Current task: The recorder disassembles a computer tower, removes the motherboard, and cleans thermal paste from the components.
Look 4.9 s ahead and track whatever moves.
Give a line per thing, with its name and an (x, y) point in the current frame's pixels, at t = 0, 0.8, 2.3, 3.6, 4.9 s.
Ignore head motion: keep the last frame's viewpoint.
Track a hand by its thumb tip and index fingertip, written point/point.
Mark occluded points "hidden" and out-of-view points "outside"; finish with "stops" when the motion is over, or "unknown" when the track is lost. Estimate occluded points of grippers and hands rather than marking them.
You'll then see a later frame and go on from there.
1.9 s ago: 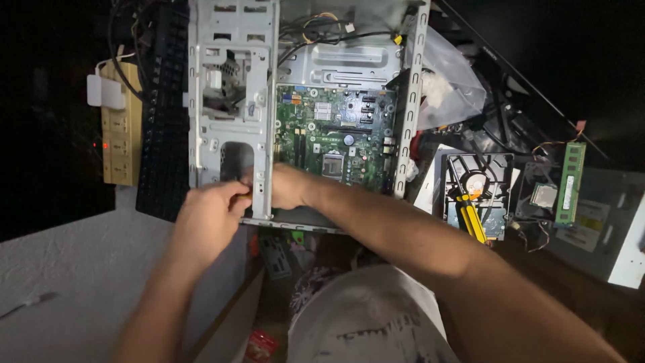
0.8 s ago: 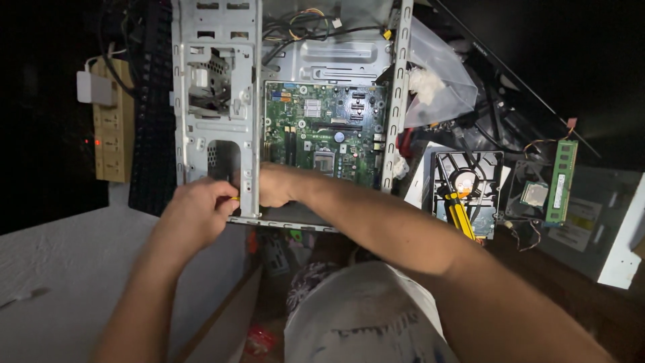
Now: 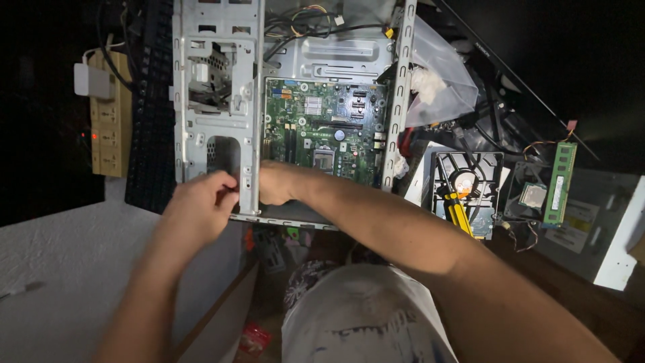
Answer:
yellow-handled screwdriver: hidden (230, 196) hidden hidden (235, 183)
right hand: (250, 198)/(236, 191) (259, 193)/(241, 187) (246, 202)/(239, 192) (243, 195)/(237, 183) (240, 171)/(240, 182)

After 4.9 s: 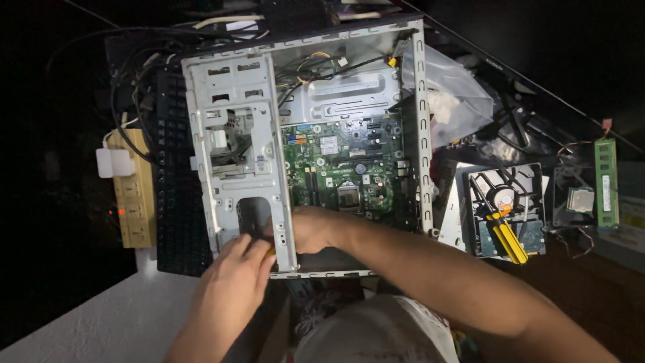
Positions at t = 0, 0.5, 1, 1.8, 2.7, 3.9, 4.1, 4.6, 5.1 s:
yellow-handled screwdriver: (271, 254) (271, 252) (263, 255) (257, 248) (261, 261) hidden hidden hidden hidden
left hand: (271, 259)/(268, 246) (271, 259)/(267, 254) (265, 263)/(262, 247) (267, 249)/(255, 251) (258, 266)/(248, 267) (319, 247)/(311, 248) (313, 246)/(312, 230) (303, 247)/(311, 234) (318, 260)/(318, 254)
right hand: (267, 232)/(268, 240) (280, 260)/(270, 244) (270, 256)/(271, 242) (279, 249)/(269, 243) (282, 237)/(288, 234) (350, 238)/(335, 231) (331, 241)/(325, 238) (339, 239)/(335, 242) (335, 240)/(324, 241)

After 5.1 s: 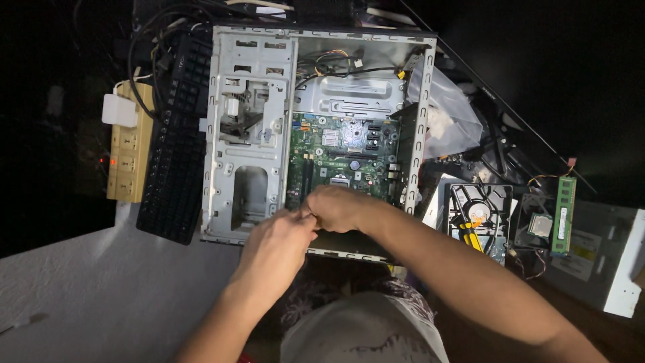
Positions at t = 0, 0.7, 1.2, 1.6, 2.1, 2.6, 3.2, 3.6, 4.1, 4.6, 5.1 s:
left hand: (306, 235)/(307, 229) (297, 233)/(299, 227) (298, 233)/(300, 227) (286, 238)/(303, 219) (283, 240)/(301, 221) (288, 243)/(306, 236) (291, 241)/(303, 239) (296, 236)/(296, 232) (300, 233)/(289, 223) (291, 233)/(289, 215) (292, 245)/(296, 229)
right hand: (322, 222)/(312, 222) (314, 225)/(304, 227) (310, 226)/(303, 227) (309, 208)/(295, 209) (312, 231)/(303, 229) (320, 229)/(313, 228) (314, 229)/(306, 226) (308, 228)/(302, 232) (310, 231)/(299, 230) (309, 238)/(297, 235) (314, 230)/(307, 231)

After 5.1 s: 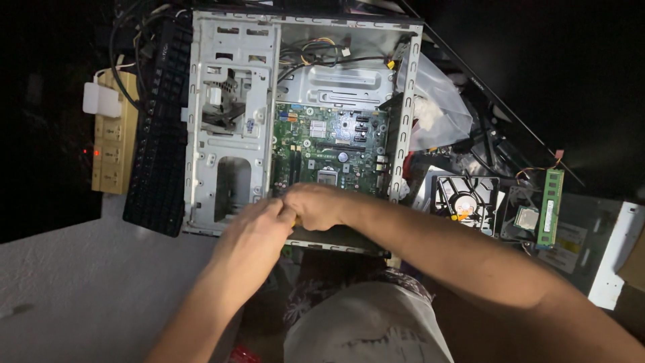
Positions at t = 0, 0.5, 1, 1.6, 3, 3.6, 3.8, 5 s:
yellow-handled screwdriver: (297, 220) (291, 220) (289, 218) hidden (281, 220) (263, 229) (265, 228) (270, 229)
left hand: (283, 232)/(287, 216) (279, 230)/(288, 200) (287, 229)/(285, 198) (281, 222)/(294, 202) (277, 232)/(275, 212) (266, 237)/(255, 226) (265, 240)/(256, 228) (270, 238)/(262, 228)
right hand: (308, 218)/(301, 218) (298, 221)/(282, 213) (299, 218)/(283, 214) (296, 223)/(290, 218) (307, 213)/(306, 211) (316, 221)/(319, 220) (312, 218)/(312, 215) (313, 217)/(311, 212)

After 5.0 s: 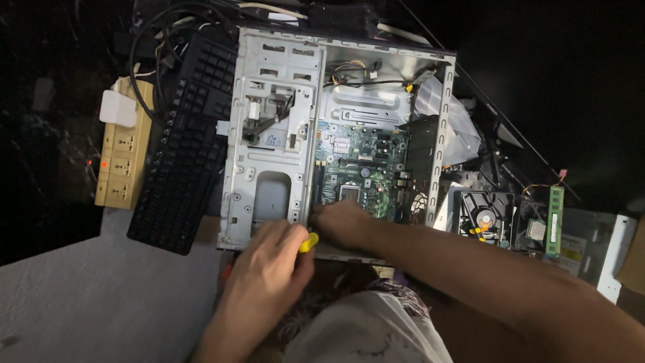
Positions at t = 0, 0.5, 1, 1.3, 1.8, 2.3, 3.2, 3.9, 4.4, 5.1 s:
yellow-handled screwdriver: (308, 242) (309, 244) (311, 242) (317, 230) (365, 197) (376, 219) (380, 219) (345, 127) (314, 46) (297, 23)
left hand: (308, 252)/(302, 242) (308, 256)/(302, 246) (314, 254)/(304, 243) (316, 241)/(308, 226) (366, 204)/(358, 194) (379, 229)/(374, 217) (375, 225)/(378, 216) (371, 227)/(385, 221) (299, 45)/(293, 36) (291, 13)/(279, 1)
right hand: (322, 232)/(319, 227) (324, 228)/(320, 225) (326, 227)/(315, 222) (354, 213)/(353, 203) (465, 168)/(468, 160) (484, 200)/(485, 196) (451, 249)/(454, 228) (436, 255)/(439, 250) (424, 255)/(443, 253) (379, 254)/(381, 255)

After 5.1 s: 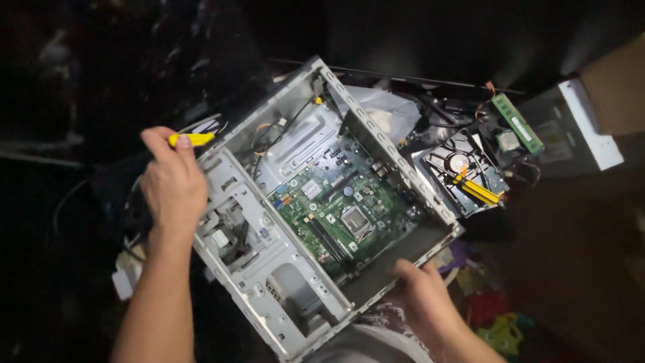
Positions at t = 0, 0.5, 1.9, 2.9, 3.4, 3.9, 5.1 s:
open metal computer tower case: (307, 214) (275, 267) (297, 221) (290, 235) (283, 227) stops
yellow-handled screwdriver: (193, 139) (117, 317) (173, 325) (140, 231) (292, 146) (304, 135) (324, 128)
left hand: (183, 138)/(169, 134) (116, 333)/(97, 343) (178, 330)/(166, 336) (105, 235)/(108, 229) (293, 153)/(285, 140) (296, 144)/(298, 126) (322, 134)/(320, 117)
right hand: (395, 266)/(399, 264) (382, 216)/(378, 193) (349, 141)/(355, 144) (355, 225)/(370, 191) (306, 189)/(314, 154) (302, 161)/(317, 134) (332, 134)/(325, 112)

